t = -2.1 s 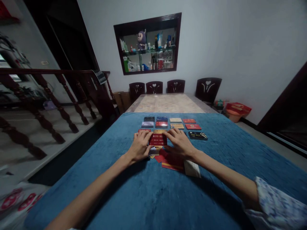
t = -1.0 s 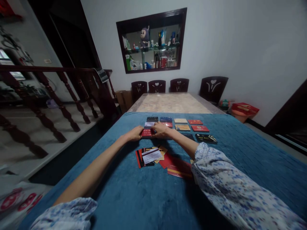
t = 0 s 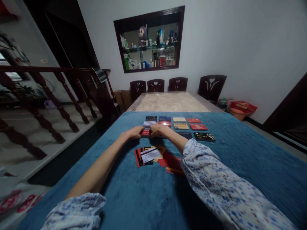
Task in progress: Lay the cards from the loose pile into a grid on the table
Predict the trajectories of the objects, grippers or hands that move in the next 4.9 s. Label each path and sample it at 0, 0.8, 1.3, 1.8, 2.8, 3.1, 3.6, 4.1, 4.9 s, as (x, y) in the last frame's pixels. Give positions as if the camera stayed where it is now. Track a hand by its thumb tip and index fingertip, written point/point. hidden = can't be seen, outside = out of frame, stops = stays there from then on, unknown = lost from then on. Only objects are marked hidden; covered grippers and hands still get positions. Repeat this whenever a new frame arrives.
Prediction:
black card with cream back: (195, 168) (195, 168) (195, 168) (195, 168) (202, 176) (202, 176) (204, 170) (199, 162) (195, 155)
left hand: (139, 138)/(145, 134) (139, 135)/(143, 127) (148, 135)/(148, 139) (175, 154)/(176, 156) (201, 181)/(197, 178) (212, 196)/(199, 177) (203, 176)/(199, 181) (190, 162)/(197, 159) (186, 153)/(193, 152)
right hand: (151, 138)/(150, 132) (155, 132)/(155, 128) (174, 137)/(173, 140) (195, 155)/(190, 158) (216, 176)/(198, 167) (214, 178)/(196, 165) (212, 174)/(206, 171) (211, 158)/(203, 156) (208, 157)/(200, 151)

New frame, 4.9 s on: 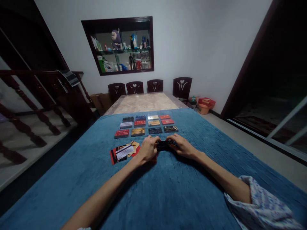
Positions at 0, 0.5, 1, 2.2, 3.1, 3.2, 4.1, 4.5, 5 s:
black card with cream back: (163, 146) (162, 145) (167, 136) (172, 127) (171, 128) stops
left hand: (155, 145)/(160, 144) (154, 142)/(159, 141) (160, 138)/(163, 133) (167, 132)/(166, 128) (165, 133)/(166, 127) (163, 133)/(164, 127) (131, 144)/(135, 142) (124, 154)/(125, 151) (124, 160)/(125, 153)
right hand: (171, 145)/(165, 142) (170, 150)/(164, 140) (171, 140)/(168, 131) (174, 132)/(171, 126) (176, 133)/(173, 129) (176, 133)/(173, 129) (158, 130)/(159, 132) (136, 144)/(133, 143) (132, 156)/(126, 151)

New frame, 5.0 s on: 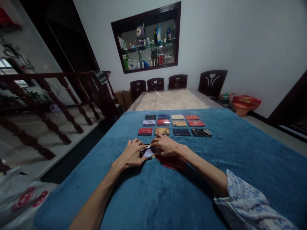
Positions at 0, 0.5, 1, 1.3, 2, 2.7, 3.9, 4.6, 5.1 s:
lavender card with black stripe: (148, 153) (149, 152) (149, 146) (149, 143) (146, 140) (148, 143) (149, 143) (148, 141) (146, 126)
left hand: (148, 158)/(148, 150) (144, 157)/(145, 157) (142, 148)/(146, 150) (142, 146)/(145, 147) (142, 146)/(145, 145) (139, 145)/(143, 137) (143, 149)/(146, 139) (142, 147)/(146, 137) (141, 132)/(143, 126)
right hand: (155, 155)/(150, 149) (156, 155)/(151, 150) (156, 146)/(155, 148) (156, 143)/(155, 144) (154, 143)/(150, 144) (156, 141)/(152, 140) (156, 148)/(151, 138) (154, 147)/(154, 137) (152, 131)/(152, 125)

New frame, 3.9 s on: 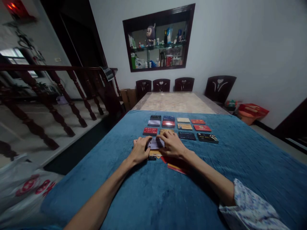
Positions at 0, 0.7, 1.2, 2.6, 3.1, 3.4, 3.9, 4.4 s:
lavender card with black stripe: (155, 143) (155, 141) (153, 125) (153, 121) stops
left hand: (148, 149)/(152, 139) (147, 147)/(151, 137) (146, 131)/(149, 126) (148, 126)/(151, 125) (148, 126)/(152, 123) (145, 124)/(148, 120) (145, 131)/(148, 131) (151, 144)/(155, 143)
right hand: (160, 149)/(157, 138) (159, 148)/(160, 138) (158, 132)/(158, 126) (158, 127)/(158, 123) (158, 126)/(158, 123) (158, 125)/(158, 120) (162, 128)/(160, 127) (163, 142)/(161, 139)

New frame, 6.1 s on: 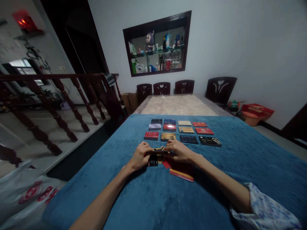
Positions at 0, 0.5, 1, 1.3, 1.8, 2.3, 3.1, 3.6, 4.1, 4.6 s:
gold VIP card: (160, 151) (159, 149) (162, 144) (162, 148) (161, 150) (160, 149) (159, 149) (158, 149) (158, 150) (163, 148)
left hand: (149, 153)/(155, 154) (150, 152)/(156, 151) (151, 150)/(156, 150) (150, 149)/(154, 146) (152, 152)/(158, 149) (149, 154)/(154, 146) (150, 154)/(154, 144) (153, 157)/(155, 144) (153, 156)/(155, 145) (156, 154)/(159, 144)
right hand: (165, 155)/(163, 156) (165, 151)/(164, 154) (165, 142)/(162, 141) (161, 146)/(160, 145) (161, 150)/(159, 147) (165, 153)/(159, 144) (164, 155)/(160, 144) (164, 151)/(161, 144) (164, 155)/(162, 144) (169, 152)/(166, 144)

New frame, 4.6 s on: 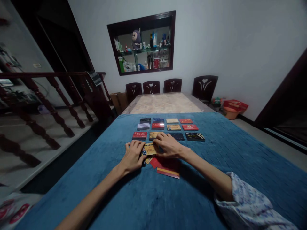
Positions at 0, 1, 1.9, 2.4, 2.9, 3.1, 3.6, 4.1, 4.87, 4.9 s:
gold VIP card: (150, 149) (173, 127) stops
red card with gold stripe: (168, 168) (168, 168) (168, 168) (168, 168) (168, 168) (168, 168) (168, 168) (169, 168) (169, 158) (169, 157)
left hand: (144, 156)/(147, 145) (167, 133)/(168, 129) (167, 130)/(169, 129) (167, 130)/(169, 127) (162, 140)/(166, 138) (159, 146)/(164, 144) (163, 168)/(169, 165) (165, 176)/(171, 170) (159, 161)/(168, 156) (159, 161)/(168, 155)
right hand: (157, 153)/(154, 145) (179, 132)/(179, 130) (181, 130)/(178, 128) (182, 130)/(179, 129) (178, 134)/(174, 131) (177, 140)/(173, 139) (175, 168)/(171, 164) (176, 182)/(171, 171) (179, 160)/(173, 158) (179, 160)/(172, 157)

